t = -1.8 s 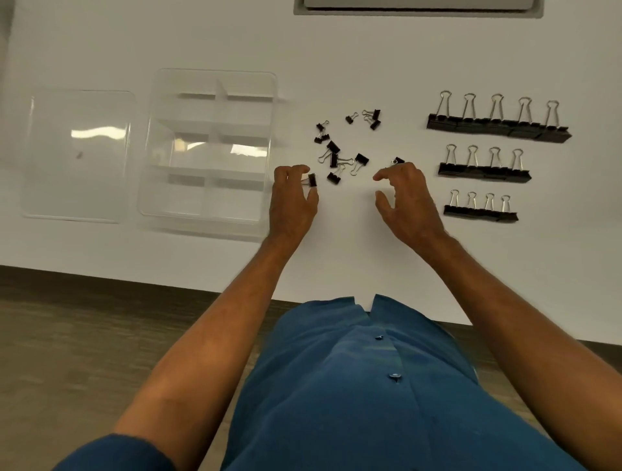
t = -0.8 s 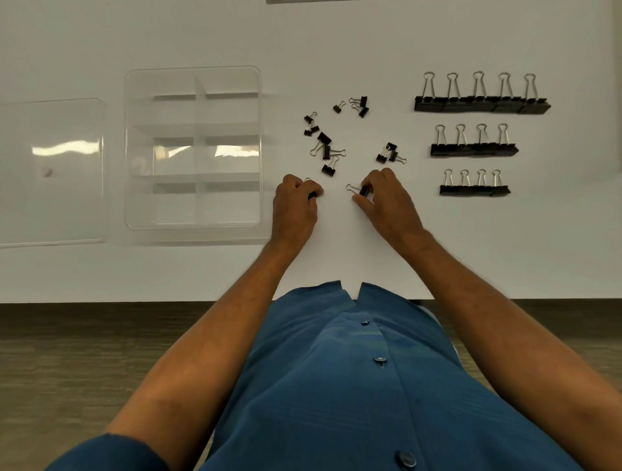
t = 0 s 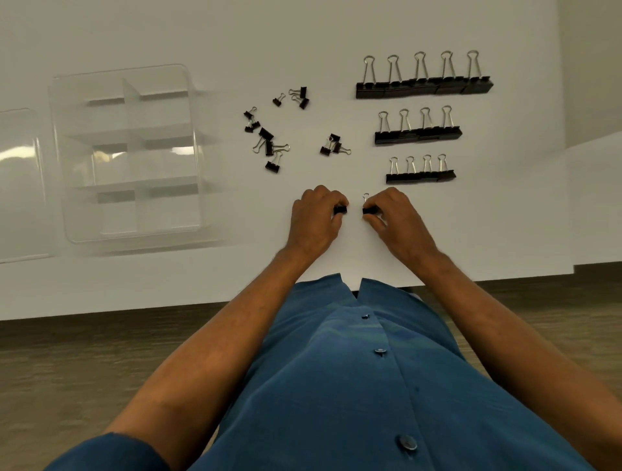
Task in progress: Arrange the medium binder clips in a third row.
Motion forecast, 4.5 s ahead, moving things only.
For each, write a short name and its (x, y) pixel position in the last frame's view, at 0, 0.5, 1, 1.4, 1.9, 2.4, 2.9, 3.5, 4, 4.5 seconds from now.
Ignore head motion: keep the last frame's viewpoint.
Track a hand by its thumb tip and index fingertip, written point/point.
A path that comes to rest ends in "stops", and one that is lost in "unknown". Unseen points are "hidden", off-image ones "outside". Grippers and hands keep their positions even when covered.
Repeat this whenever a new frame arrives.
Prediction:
medium black binder clip: (340, 209) (399, 211) (400, 211) (402, 212) hidden hidden hidden hidden (393, 212) (393, 212)
medium black binder clip: (369, 210) (413, 211) (414, 211) (416, 211) hidden hidden hidden hidden (406, 211) (406, 211)
medium black binder clip: (272, 166) (272, 166) (272, 166) (272, 166) (267, 174) (263, 181) (259, 184) (259, 187) (267, 181) (269, 184)
medium black binder clip: (269, 149) (269, 149) (269, 149) (269, 149) (269, 149) (269, 149) (277, 153) (284, 181) stops
medium black binder clip: (265, 135) (265, 135) (265, 135) (265, 135) (265, 135) (265, 135) (271, 143) (279, 159) (308, 174) (319, 180)
left hand: (340, 213)/(345, 204) (397, 214)/(401, 204) (398, 215)/(401, 205) (402, 217)/(402, 199) (287, 183)/(282, 162) (258, 188)/(259, 179) (254, 188)/(257, 180) (254, 190)/(258, 182) (262, 187)/(268, 174) (283, 190)/(288, 173)
right hand: (371, 218)/(371, 209) (410, 219)/(412, 209) (410, 218)/(412, 208) (410, 217)/(415, 202) (335, 179)/(339, 120) (285, 156)/(273, 118) (279, 159)/(264, 137) (277, 148)/(281, 149) (312, 165)/(320, 167) (325, 174)/(333, 175)

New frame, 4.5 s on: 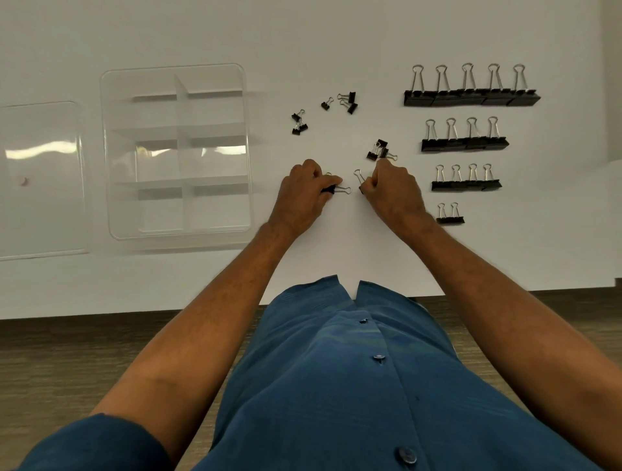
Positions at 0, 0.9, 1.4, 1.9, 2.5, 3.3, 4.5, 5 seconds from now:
medium black binder clip: (313, 187) (316, 193) (316, 192) (321, 193) (428, 215) (482, 217) (473, 224) (473, 224)
medium black binder clip: (331, 188) (329, 189) (329, 192) (333, 193) (442, 217) (494, 217) (486, 224) (486, 224)
medium black binder clip: (363, 185) (343, 190) (342, 192) (347, 194) (453, 220) (504, 218) (497, 220) (505, 225)
left hand: (328, 194)/(334, 177) (323, 200)/(321, 182) (324, 198)/(320, 188) (330, 198)/(327, 190) (441, 222)/(437, 212) (491, 224)/(485, 217) (464, 231)/(461, 221) (459, 234)/(452, 217)
right hand: (373, 179)/(380, 180) (340, 197)/(341, 188) (334, 200)/(337, 190) (339, 201)/(343, 193) (450, 228)/(454, 215) (500, 225)/(501, 217) (497, 228)/(495, 216) (495, 232)/(500, 215)

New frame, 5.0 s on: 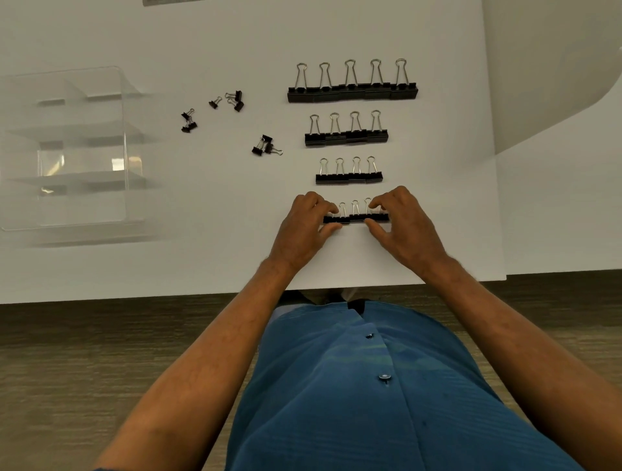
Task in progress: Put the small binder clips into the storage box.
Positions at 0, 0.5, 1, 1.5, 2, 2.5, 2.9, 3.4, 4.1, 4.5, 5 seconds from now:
bunch of tiny black binder clips: (189, 122) (189, 122) (189, 122) (189, 122) (189, 122) (189, 122) (189, 122) (207, 116) (215, 118) (229, 126) (191, 107)
bunch of small black binder clips: (264, 146) (264, 146) (264, 146) (264, 146) (266, 153) (244, 178) stops
left hand: (338, 226)/(332, 209) (257, 193)/(257, 185) (218, 152)/(216, 137) (236, 109)/(237, 91) (238, 150)/(245, 136) (224, 176)/(230, 165) (192, 135)/(179, 108) (198, 119)/(202, 115) (206, 128)/(209, 123) (224, 120)/(219, 113) (129, 112)/(128, 102)
right hand: (369, 223)/(374, 206) (301, 190)/(299, 181) (257, 160)/(274, 125) (256, 161)/(265, 128) (256, 166)/(261, 140) (238, 184)/(238, 167) (229, 129)/(232, 105) (208, 121)/(203, 115) (215, 123)/(215, 120) (224, 120)/(218, 115) (174, 96)/(174, 90)

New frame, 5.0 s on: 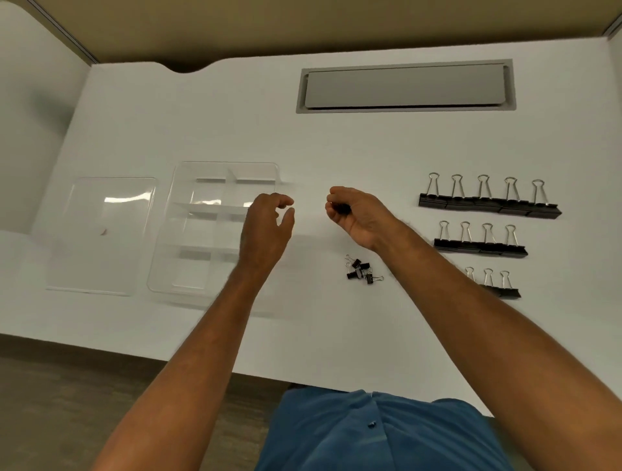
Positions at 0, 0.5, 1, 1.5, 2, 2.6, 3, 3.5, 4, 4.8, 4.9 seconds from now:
bunch of tiny black binder clips: (341, 208) (261, 176) (250, 190) (252, 198) stops
bunch of small black binder clips: (361, 271) (361, 271) (361, 271) (361, 271) (361, 271) (362, 273) (360, 271) (357, 269) (354, 274) (203, 201) (197, 194)
left hand: (291, 209)/(290, 200) (243, 240)/(225, 210) (242, 238)/(229, 215) (241, 239)/(231, 220) (274, 231)/(273, 215) (350, 282)/(352, 262) (350, 274)/(351, 264) (339, 274)/(348, 270) (340, 278)/(343, 272) (204, 205)/(204, 198) (197, 198)/(198, 191)
right hand: (331, 199)/(331, 194) (259, 185)/(250, 182) (250, 193)/(248, 193) (266, 179)/(254, 178) (371, 247)/(364, 237) (361, 287)/(367, 259) (355, 281)/(361, 269) (372, 287)/(366, 278) (378, 282)/(369, 280) (325, 242)/(322, 238) (309, 229)/(307, 223)

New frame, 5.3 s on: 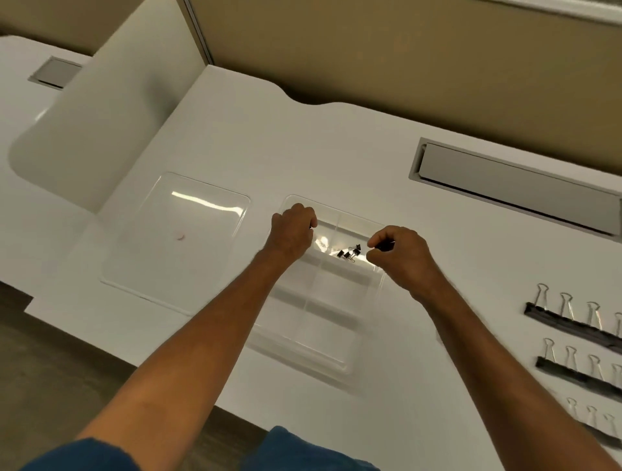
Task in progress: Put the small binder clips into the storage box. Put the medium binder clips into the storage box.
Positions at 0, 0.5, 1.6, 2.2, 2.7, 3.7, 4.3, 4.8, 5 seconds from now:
medium black binder clip: (558, 470) (558, 470) (558, 470) (558, 470) outside hidden (559, 468) (495, 411) (436, 370)
medium black binder clip: outside outside outside outside outside outside (560, 468) (497, 411) (441, 369)
medium black binder clip: outside outside outside outside outside outside outside (535, 435) (486, 393)
bunch of small black binder clips: (385, 245) (310, 232) stops
left hand: (306, 230)/(313, 226) (306, 265)/(283, 235) (417, 317)/(401, 276) outside/(563, 445) outside/(555, 469) outside outside/(575, 470) (506, 423)/(507, 413) (447, 379)/(448, 370)
right hand: (368, 254)/(368, 247) (308, 231)/(304, 227) (447, 316)/(450, 291) outside outside outside outside (542, 451)/(539, 433) (492, 408)/(490, 392)

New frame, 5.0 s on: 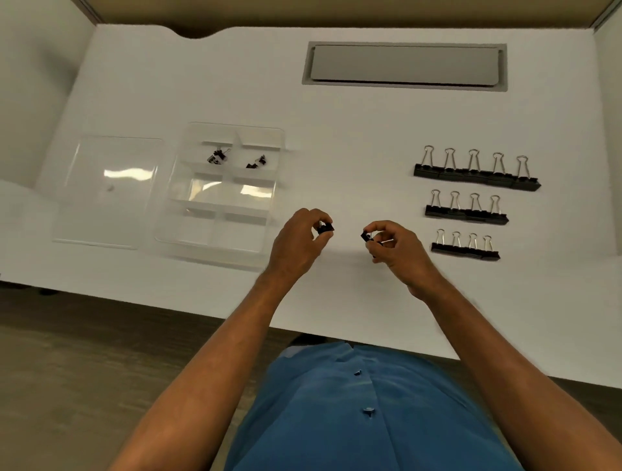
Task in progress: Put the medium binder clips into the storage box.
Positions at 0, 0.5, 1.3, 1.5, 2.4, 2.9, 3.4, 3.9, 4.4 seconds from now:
medium black binder clip: (323, 228) (241, 190) hidden hidden (239, 193) stops
medium black binder clip: (328, 227) (245, 190) hidden hidden (247, 202) stops
medium black binder clip: (366, 236) (273, 191) (248, 198) (248, 200) (256, 193) stops
medium black binder clip: hidden hidden (253, 195) (251, 197) (258, 206) stops
left hand: (326, 230)/(326, 223) (244, 193)/(244, 186) (237, 199)/(230, 180) (237, 201)/(232, 185) (304, 206)/(302, 189) (426, 256)/(431, 243) (433, 252)/(444, 244) (448, 249)/(455, 237) (463, 257)/(465, 251)
right hand: (365, 242)/(361, 230) (272, 196)/(267, 185) (247, 195)/(241, 187) (246, 199)/(239, 190) (357, 211)/(347, 206) (480, 260)/(477, 239) (501, 270)/(495, 251) (480, 259)/(473, 241) (485, 262)/(480, 260)

